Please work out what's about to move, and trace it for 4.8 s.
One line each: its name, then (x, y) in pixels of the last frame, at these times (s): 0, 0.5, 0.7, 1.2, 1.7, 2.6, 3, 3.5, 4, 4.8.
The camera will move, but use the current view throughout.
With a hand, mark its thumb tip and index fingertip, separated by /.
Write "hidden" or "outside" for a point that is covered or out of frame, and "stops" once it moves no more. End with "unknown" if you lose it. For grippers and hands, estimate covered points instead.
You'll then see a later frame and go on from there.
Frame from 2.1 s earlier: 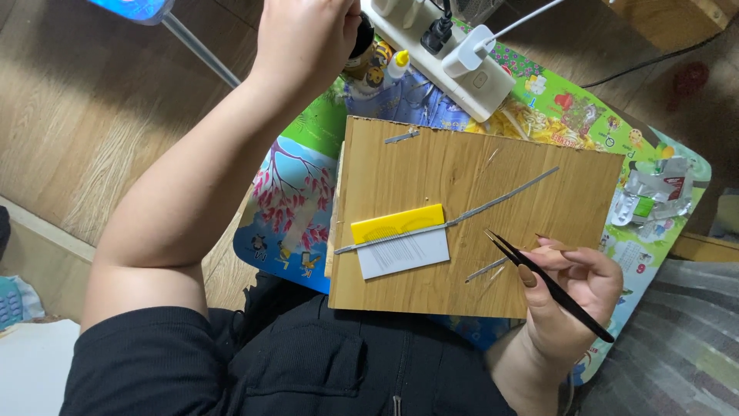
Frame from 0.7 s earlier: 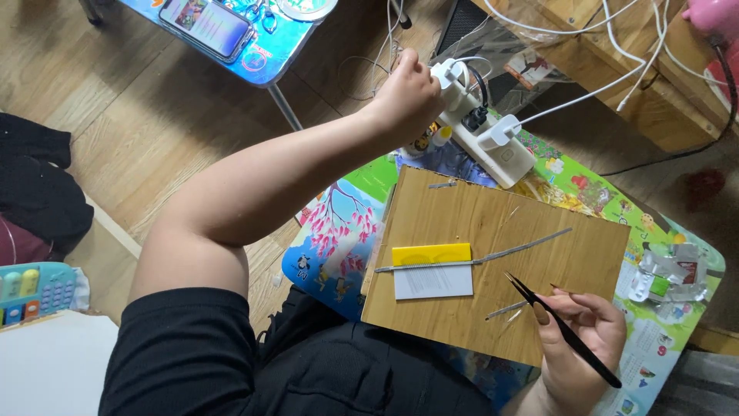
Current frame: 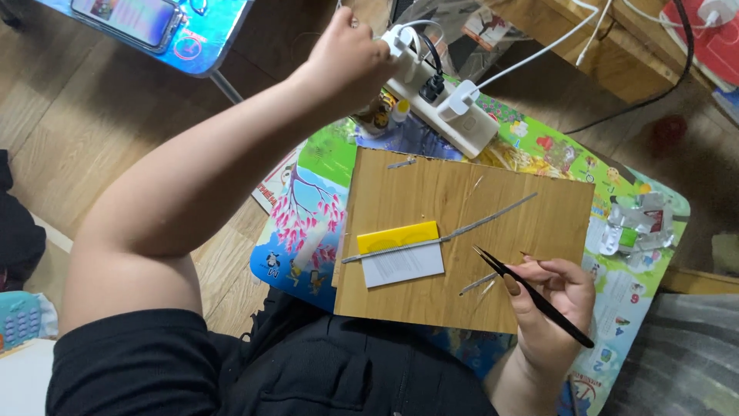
black tweezers: (533, 296) (537, 295) (536, 296) (537, 296) (538, 296) (539, 296) (554, 295) (524, 291) stops
left hand: (375, 72)/(392, 58) (369, 67)/(378, 56) (361, 64)/(372, 53) (370, 64)/(380, 59) (370, 59)/(370, 59) (340, 44)/(349, 50) (436, 184)/(439, 191) (448, 208)/(442, 215) (435, 194)/(429, 199) (447, 206)/(442, 211)
right hand: (508, 289)/(547, 265) (511, 287)/(550, 265) (511, 289)/(550, 264) (512, 289)/(550, 265) (512, 289)/(550, 266) (510, 287)/(552, 265) (528, 283)/(573, 268) (498, 283)/(533, 254) stops

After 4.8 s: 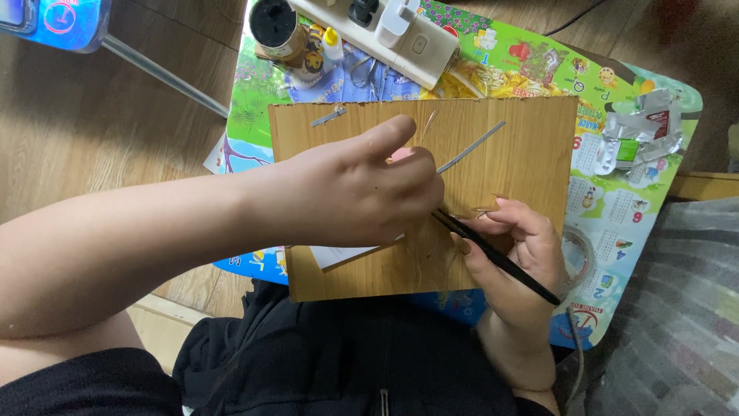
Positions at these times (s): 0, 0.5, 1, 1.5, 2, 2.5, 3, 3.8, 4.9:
black tweezers: (494, 254) (497, 260) (455, 270) (455, 267) (468, 264) (477, 252) (472, 250) (461, 281) (417, 303)
left hand: (386, 172)/(382, 179) (412, 163)/(418, 160) (278, 207)/(264, 172) (295, 214)/(295, 179) (292, 210)/(295, 176) (296, 211)/(300, 176) (295, 208)/(305, 176) (323, 229)/(295, 161) (294, 298)/(302, 235)
right hand: (463, 247)/(500, 206) (463, 250)/(501, 224) (433, 252)/(458, 238) (427, 249)/(451, 243) (436, 253)/(470, 243) (447, 244)/(483, 223) (441, 242)/(477, 224) (432, 274)/(458, 255) (396, 290)/(407, 284)

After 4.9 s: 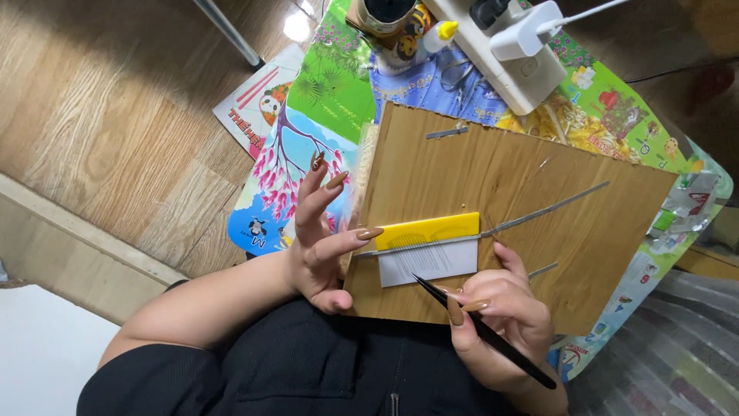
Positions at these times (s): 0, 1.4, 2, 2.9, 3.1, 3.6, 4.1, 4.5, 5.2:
black tweezers: (483, 329) (484, 330) (483, 328) (483, 328) (483, 328) (481, 325) (471, 316) (481, 321) (475, 324)
left hand: (351, 299)/(372, 234) (351, 302)/(384, 244) (350, 331)/(410, 251) (347, 328)/(404, 242) (349, 331)/(408, 248) (350, 332)/(410, 251) (349, 329)/(406, 247) (349, 324)/(406, 242) (349, 323)/(407, 242)
right hand: (454, 308)/(478, 310) (455, 307)/(490, 305) (455, 308)/(477, 313) (453, 306)/(480, 310) (453, 307)/(482, 308) (453, 308)/(497, 301) (439, 308)/(469, 307) (449, 307)/(482, 307) (444, 311)/(472, 311)

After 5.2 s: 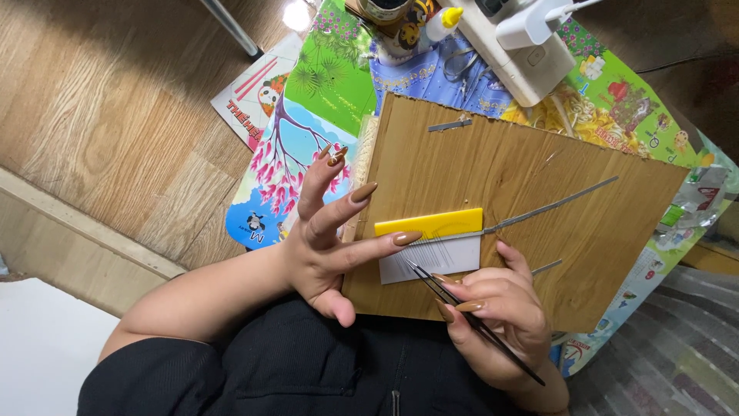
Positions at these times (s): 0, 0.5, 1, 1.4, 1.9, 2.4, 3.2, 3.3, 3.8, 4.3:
black tweezers: (476, 322) (473, 324) (488, 329) (505, 352) (492, 322) (495, 322) (491, 322) (491, 322) (489, 321) (483, 318)
left hand: (347, 322)/(406, 239) (345, 323)/(404, 239) (347, 322)/(402, 239) (348, 315)/(382, 232) (353, 311)/(375, 225) (354, 310)/(386, 234) (352, 311)/(389, 236) (351, 312)/(390, 234) (352, 311)/(391, 233) (346, 317)/(401, 244)
right hand: (444, 309)/(472, 310) (444, 310)/(473, 313) (457, 313)/(496, 313) (473, 324)/(528, 334) (456, 303)/(495, 294) (458, 299)/(503, 293) (455, 300)/(501, 294) stops

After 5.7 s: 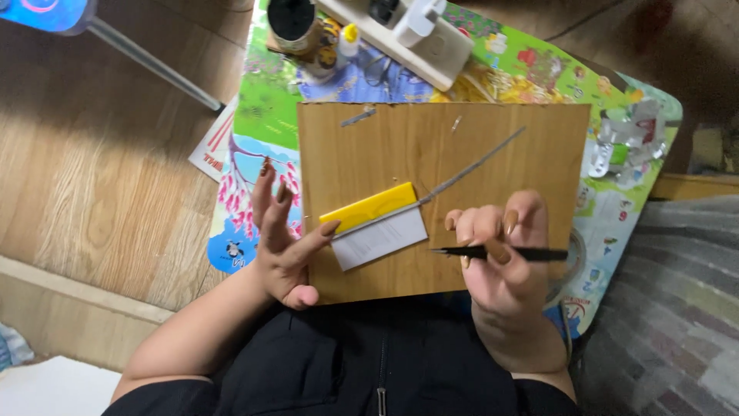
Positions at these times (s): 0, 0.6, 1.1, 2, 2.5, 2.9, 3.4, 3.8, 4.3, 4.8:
black tweezers: (499, 252) (576, 254) (527, 237) (582, 233) (565, 264) (554, 271) (550, 270) (524, 277) (466, 289) (452, 296)
left hand: (315, 305)/(340, 224) (312, 302)/(339, 222) (313, 299)/(338, 220) (452, 361)/(436, 270) (471, 340)/(453, 256) (474, 342)/(444, 260) (471, 353)/(447, 261) (334, 239)/(314, 196) (323, 300)/(328, 237) (326, 297)/(333, 236)
right hand: (496, 250)/(517, 227) (572, 254)/(606, 225) (523, 228)/(545, 209) (598, 228)/(598, 218) (533, 255)/(581, 237) (523, 269)/(564, 240) (517, 262)/(554, 247) (490, 278)/(530, 254) (433, 282)/(466, 267) (425, 297)/(453, 278)

